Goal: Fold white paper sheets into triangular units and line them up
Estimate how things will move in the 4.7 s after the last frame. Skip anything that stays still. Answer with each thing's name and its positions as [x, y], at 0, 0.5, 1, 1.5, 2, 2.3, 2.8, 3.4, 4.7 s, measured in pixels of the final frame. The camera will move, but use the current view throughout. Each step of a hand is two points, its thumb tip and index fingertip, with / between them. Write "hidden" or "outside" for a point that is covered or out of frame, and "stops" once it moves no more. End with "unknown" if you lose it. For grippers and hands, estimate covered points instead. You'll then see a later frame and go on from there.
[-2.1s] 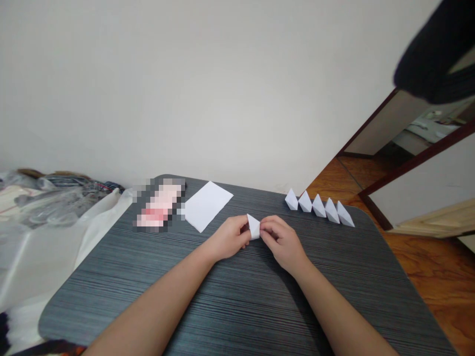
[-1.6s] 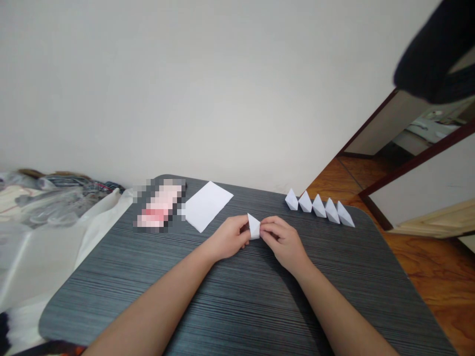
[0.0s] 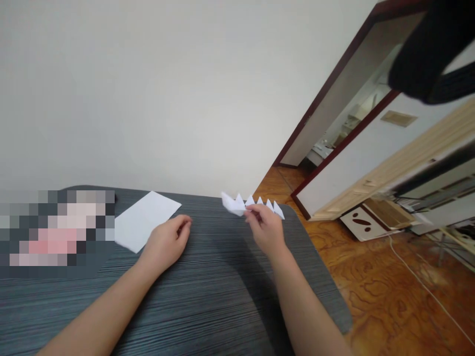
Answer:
folded white paper boat: [234, 205] [293, 212] [287, 213] stops
white paper sheet: [145, 219] [145, 219] [145, 219] [145, 219] [145, 219] [145, 219] [151, 211] stops
left hand: [190, 225]/[193, 224] [191, 228]/[194, 229] [195, 228]/[196, 228] [195, 228]/[196, 228] [185, 225]/[190, 223] [168, 220]/[165, 212] [170, 221]/[163, 219] [160, 216]/[153, 222] [160, 212]/[155, 218]
right hand: [249, 216]/[246, 211] [298, 220]/[299, 219] [291, 222]/[291, 220] [290, 223]/[293, 218] [250, 231]/[247, 224] [205, 239]/[200, 234] [204, 243]/[203, 223] stops

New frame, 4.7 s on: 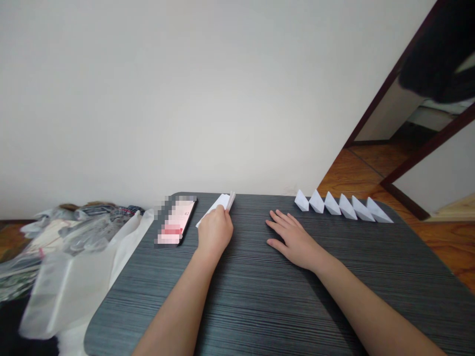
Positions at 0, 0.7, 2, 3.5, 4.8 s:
white paper sheet: [220, 209] [221, 208] [223, 208] [226, 209] [254, 213]
left hand: [227, 211]/[224, 216] [224, 211]/[223, 216] [226, 212]/[222, 219] [227, 213]/[227, 217] [237, 208]/[234, 212]

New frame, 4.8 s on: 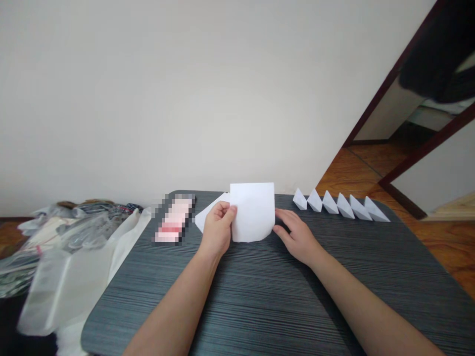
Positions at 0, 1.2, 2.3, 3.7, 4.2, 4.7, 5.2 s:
white paper sheet: [252, 212] [265, 219] [267, 229] stops
white paper sheet: hidden [239, 215] [214, 209] [217, 211] stops
left hand: [235, 207]/[233, 210] [234, 209]/[237, 213] [232, 214]/[228, 204] [240, 222]/[229, 206] [232, 221]/[227, 209] [224, 218]/[227, 207] [233, 225]/[226, 216]
right hand: [277, 227]/[270, 213] [282, 219]/[281, 228] [283, 220]/[275, 218] stops

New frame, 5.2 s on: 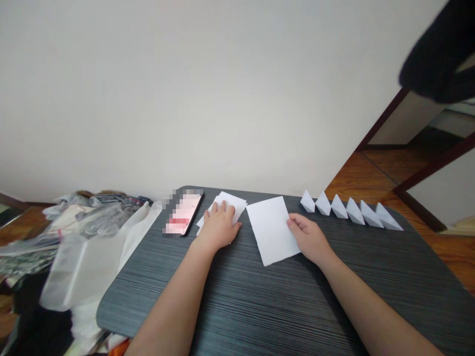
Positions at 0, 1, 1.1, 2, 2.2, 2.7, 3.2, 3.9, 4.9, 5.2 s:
left hand: [240, 222]/[233, 213] [257, 213]/[260, 215] [260, 218]/[261, 220] [256, 218]/[262, 220] [260, 221]/[261, 219] [261, 220]/[260, 206] [262, 223]/[264, 226] [263, 225]/[265, 228] [260, 224]/[260, 234] [265, 230]/[262, 240]
right hand: [289, 221]/[281, 219] [291, 220]/[286, 220] [291, 220]/[286, 221] [291, 223]/[285, 223] [295, 219]/[286, 215] [286, 224]/[283, 215] [289, 223]/[289, 210] [289, 223]/[289, 211] [285, 224]/[284, 218] [279, 230]/[274, 222]

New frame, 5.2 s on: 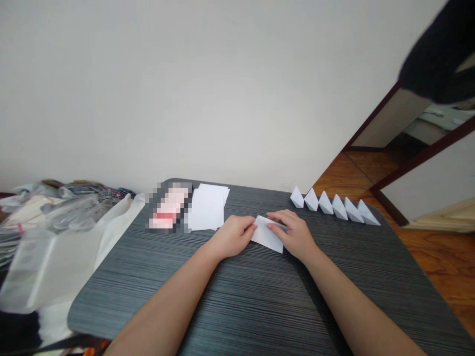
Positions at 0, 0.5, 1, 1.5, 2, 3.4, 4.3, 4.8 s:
white paper sheet: [268, 233] [268, 243] [271, 249] [272, 243] [269, 240] [262, 234] [261, 226] [258, 220]
left hand: [257, 226]/[253, 236] [258, 227]/[258, 236] [259, 229]/[262, 236] [260, 225]/[262, 227] [256, 219]/[255, 231] [253, 215]/[252, 224] [252, 214]/[247, 229] [249, 211]/[246, 223]
right hand: [271, 225]/[266, 217] [270, 227]/[265, 224] [270, 227]/[264, 225] [277, 219]/[273, 221] [279, 218]/[275, 220] [275, 222]/[274, 229] [273, 224]/[274, 236] [271, 228]/[270, 240]

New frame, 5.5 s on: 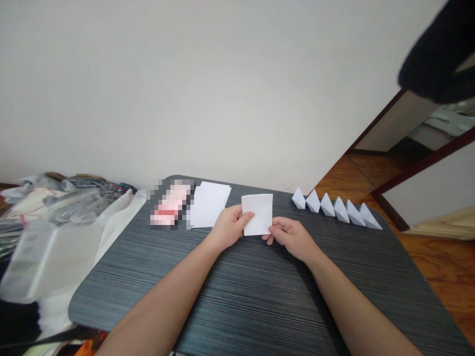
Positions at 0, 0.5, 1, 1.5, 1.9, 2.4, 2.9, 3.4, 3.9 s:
white paper sheet: [258, 215] [258, 215] [258, 217] [260, 220] [262, 225] [262, 227] [264, 231] [264, 234] [259, 234]
left hand: [254, 213]/[252, 221] [253, 213]/[254, 218] [253, 214]/[254, 221] [255, 216]/[254, 225] [257, 220]/[256, 229] [259, 223]/[256, 233] [261, 228]/[255, 239] [262, 229]/[254, 240] [253, 213]/[251, 225]
right hand: [270, 228]/[266, 233] [269, 229]/[266, 233] [269, 228]/[267, 235] [270, 228]/[270, 237] [272, 224]/[274, 238] [274, 221]/[275, 235] [278, 218]/[277, 231] [279, 217]/[276, 226] [270, 226]/[272, 237]

